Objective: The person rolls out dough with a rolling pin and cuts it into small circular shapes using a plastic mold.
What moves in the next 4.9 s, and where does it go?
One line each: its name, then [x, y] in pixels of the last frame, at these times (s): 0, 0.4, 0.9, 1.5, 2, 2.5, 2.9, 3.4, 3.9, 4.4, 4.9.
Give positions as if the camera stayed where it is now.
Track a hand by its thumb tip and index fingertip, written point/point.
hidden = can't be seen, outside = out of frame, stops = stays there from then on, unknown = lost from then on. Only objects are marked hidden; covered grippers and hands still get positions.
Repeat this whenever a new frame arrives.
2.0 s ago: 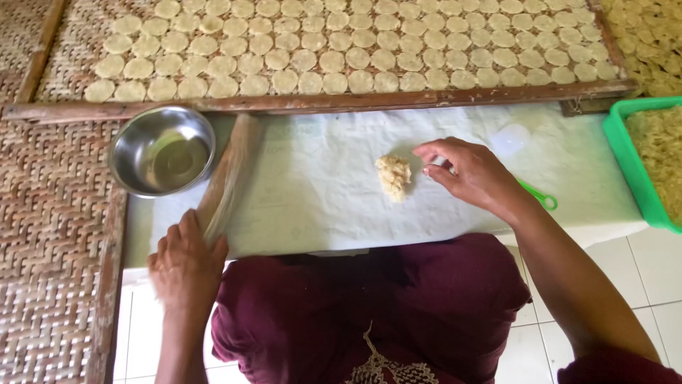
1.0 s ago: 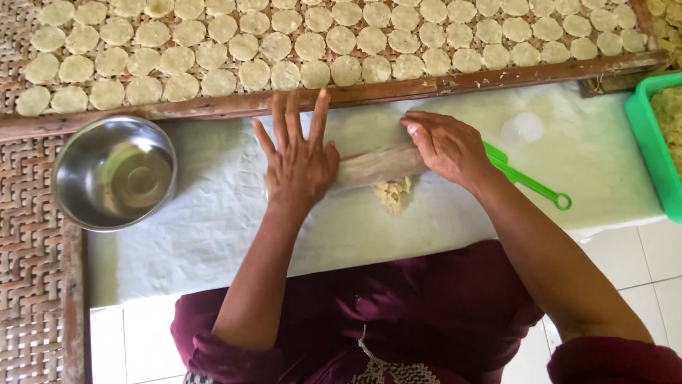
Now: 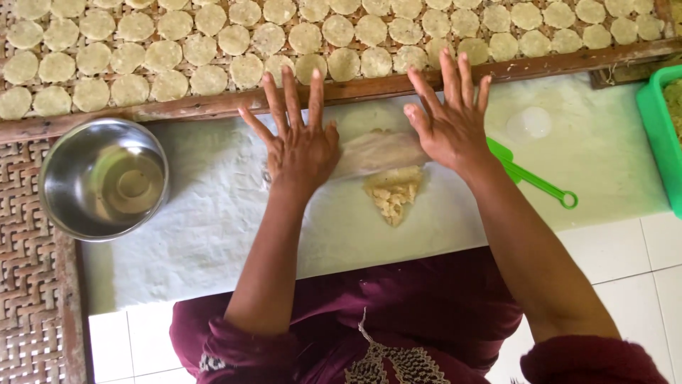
plastic-wrapped wooden rolling pin: [368, 156] [369, 171] [373, 187] [381, 177] [375, 173] [375, 202] [363, 164] [374, 162] [377, 186] stops
left hand: [333, 122]/[314, 70] [345, 159]/[328, 126] [360, 210]/[358, 152] [366, 141]/[345, 98] [342, 141]/[332, 89] [351, 190]/[342, 145] [303, 116]/[315, 66] [340, 137]/[333, 79] [365, 183]/[350, 157] [369, 172]/[365, 127] [361, 165]/[360, 118]
right hand: [409, 105]/[413, 70] [419, 153]/[425, 108] [423, 208]/[430, 161] [419, 130]/[419, 103] [417, 121]/[411, 96] [421, 174]/[423, 141] [404, 96]/[408, 69] [410, 115]/[410, 83] [413, 186]/[412, 146] [414, 186]/[411, 150] [421, 162]/[413, 131]

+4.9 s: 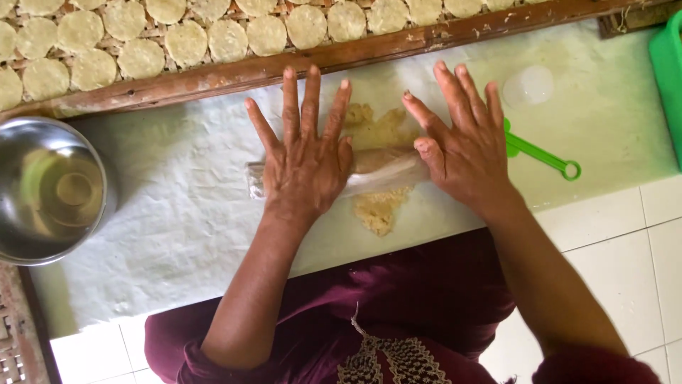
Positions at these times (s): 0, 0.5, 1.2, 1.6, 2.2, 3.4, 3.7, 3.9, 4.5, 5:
plastic-wrapped wooden rolling pin: [368, 171] [377, 156] [372, 187] [377, 149] [371, 169] [284, 89] [327, 126] [359, 159] [359, 157] [364, 131]
piece of yellow dough: [378, 197] [378, 197] [378, 197] [378, 197] [378, 197] [376, 177] [382, 189] stops
left hand: [348, 140]/[345, 85] [355, 114]/[342, 56] [359, 177]/[344, 127] [353, 106]/[344, 42] [364, 157]/[343, 107] [274, 136]/[210, 58] [312, 160]/[279, 87] [341, 183]/[331, 118] [356, 151]/[322, 105] [355, 108]/[319, 41]
right hand: [418, 138]/[408, 98] [422, 102]/[415, 66] [430, 178]/[448, 130] [423, 94]/[420, 52] [427, 150]/[440, 99] [377, 121]/[363, 104] [403, 156]/[396, 138] [414, 133]/[414, 101] [418, 129]/[416, 89] [417, 86]/[406, 45]

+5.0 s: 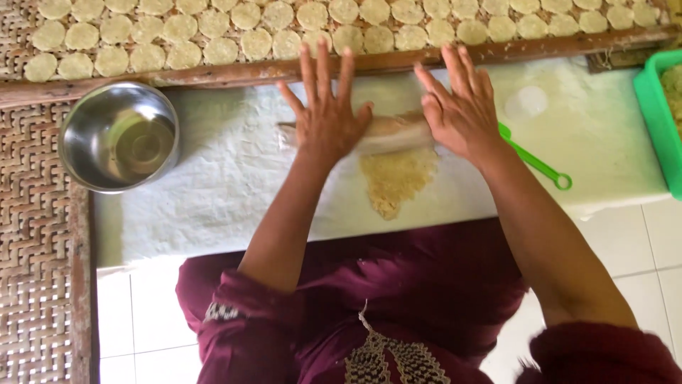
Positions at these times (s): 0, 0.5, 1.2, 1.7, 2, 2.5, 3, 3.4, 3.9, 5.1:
plastic-wrapped wooden rolling pin: [382, 133] [382, 153] [376, 146] [378, 172] [385, 143] [379, 153] [382, 129] [349, 101] [347, 129] [373, 190]
piece of yellow dough: [396, 171] [396, 171] [396, 171] [396, 171] [396, 171] [396, 171] [396, 171] [395, 157] [383, 160] [383, 160]
left hand: [375, 112]/[351, 58] [373, 142]/[348, 102] [361, 121]/[348, 84] [369, 177]/[351, 131] [373, 107]/[357, 57] [374, 142]/[361, 101] [360, 156]/[362, 102] [330, 142]/[304, 70] [327, 160]/[311, 97] [366, 192]/[344, 147]
right hand: [428, 97]/[420, 67] [432, 128]/[432, 98] [428, 112]/[418, 83] [436, 173]/[441, 135] [429, 101]/[426, 66] [422, 141]/[428, 101] [398, 213]/[396, 182] [398, 190]/[389, 182] [456, 151]/[440, 139] [403, 176]/[406, 139]

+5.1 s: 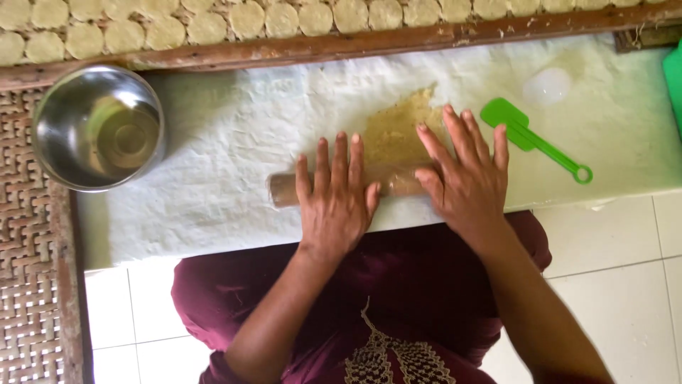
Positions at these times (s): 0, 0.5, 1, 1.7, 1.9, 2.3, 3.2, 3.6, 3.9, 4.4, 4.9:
plastic-wrapped wooden rolling pin: [384, 182] [382, 147] [380, 161] [379, 176] [383, 173] [391, 202] [392, 189] [394, 170] [394, 147] [395, 178] [393, 179]
left hand: [375, 183]/[353, 134] [364, 107]/[352, 54] [365, 139]/[348, 92] [369, 198]/[356, 142] [347, 194]/[370, 143] [357, 217]/[377, 176] [375, 179]/[358, 133] [371, 136]/[357, 83] [359, 84]/[345, 32] [374, 160]/[359, 108] [369, 201]/[366, 143]
right hand: [418, 168]/[421, 126] [406, 84]/[404, 45] [404, 122]/[403, 82] [408, 183]/[412, 130] [430, 190]/[413, 141] [432, 225]/[428, 180] [432, 180]/[432, 134] [432, 133]/[429, 96] [423, 82]/[421, 43] [429, 163]/[429, 107] [441, 178]/[469, 123]

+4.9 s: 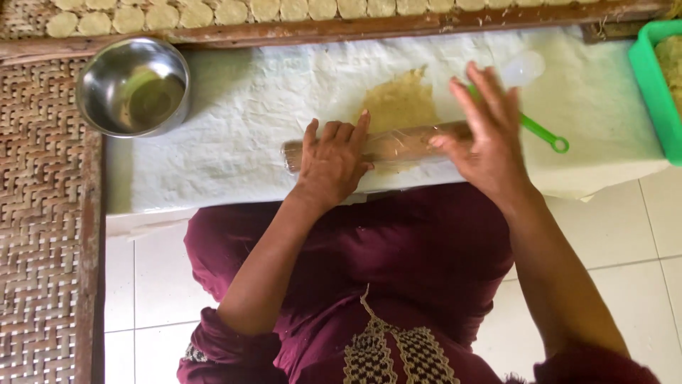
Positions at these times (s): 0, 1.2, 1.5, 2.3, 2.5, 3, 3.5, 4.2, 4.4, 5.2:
plastic-wrapped wooden rolling pin: [390, 145] [338, 102] [379, 157] [378, 154] [382, 157] [384, 139] [381, 154] [385, 124] [387, 133] [386, 151]
left hand: [369, 167]/[364, 111] [321, 143]/[292, 80] [350, 177]/[347, 117] [358, 154]/[342, 116] [364, 154]/[346, 114] [362, 119]/[352, 72] [368, 162]/[351, 119] [369, 89]/[359, 39] [375, 111]/[363, 67] [363, 166]/[367, 119]
right hand: [432, 137]/[454, 84] [419, 128]/[394, 117] [462, 121]/[444, 107] [420, 131]/[417, 107] [429, 130]/[426, 106] [417, 102]/[414, 78] [421, 150]/[432, 110] [420, 73]/[418, 47] [425, 91]/[421, 68] [434, 160]/[444, 112]

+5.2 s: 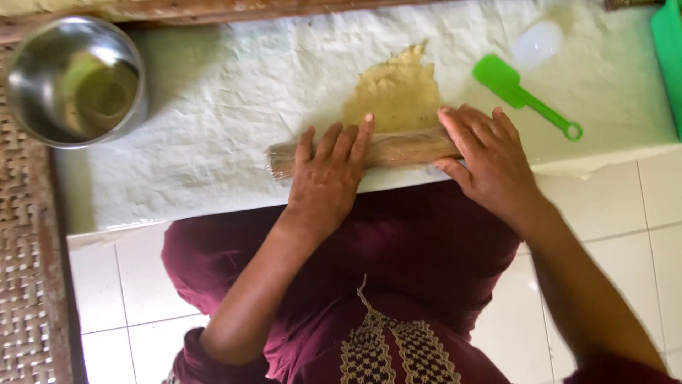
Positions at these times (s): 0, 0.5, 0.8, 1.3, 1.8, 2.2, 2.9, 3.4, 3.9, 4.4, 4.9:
plastic-wrapped wooden rolling pin: [386, 150] [391, 171] [392, 160] [398, 168] [398, 143] [392, 135] [392, 139] [387, 99] [393, 138] [397, 131] [395, 90]
left hand: [360, 167]/[364, 115] [358, 197]/[355, 149] [384, 176]/[357, 123] [373, 162]/[354, 112] [356, 100]/[345, 44] [348, 95]/[334, 35] [359, 141]/[338, 88] [336, 33]/outside [360, 127]/[334, 70] [351, 157]/[350, 94] [372, 56]/outside
right hand: [439, 161]/[452, 106] [451, 190]/[458, 143] [433, 166]/[437, 115] [439, 154]/[437, 115] [442, 90]/[436, 64] [432, 81]/[425, 52] [437, 101]/[435, 64] [416, 11]/outside [425, 127]/[424, 76] [428, 157]/[430, 106] [430, 54]/[428, 13]

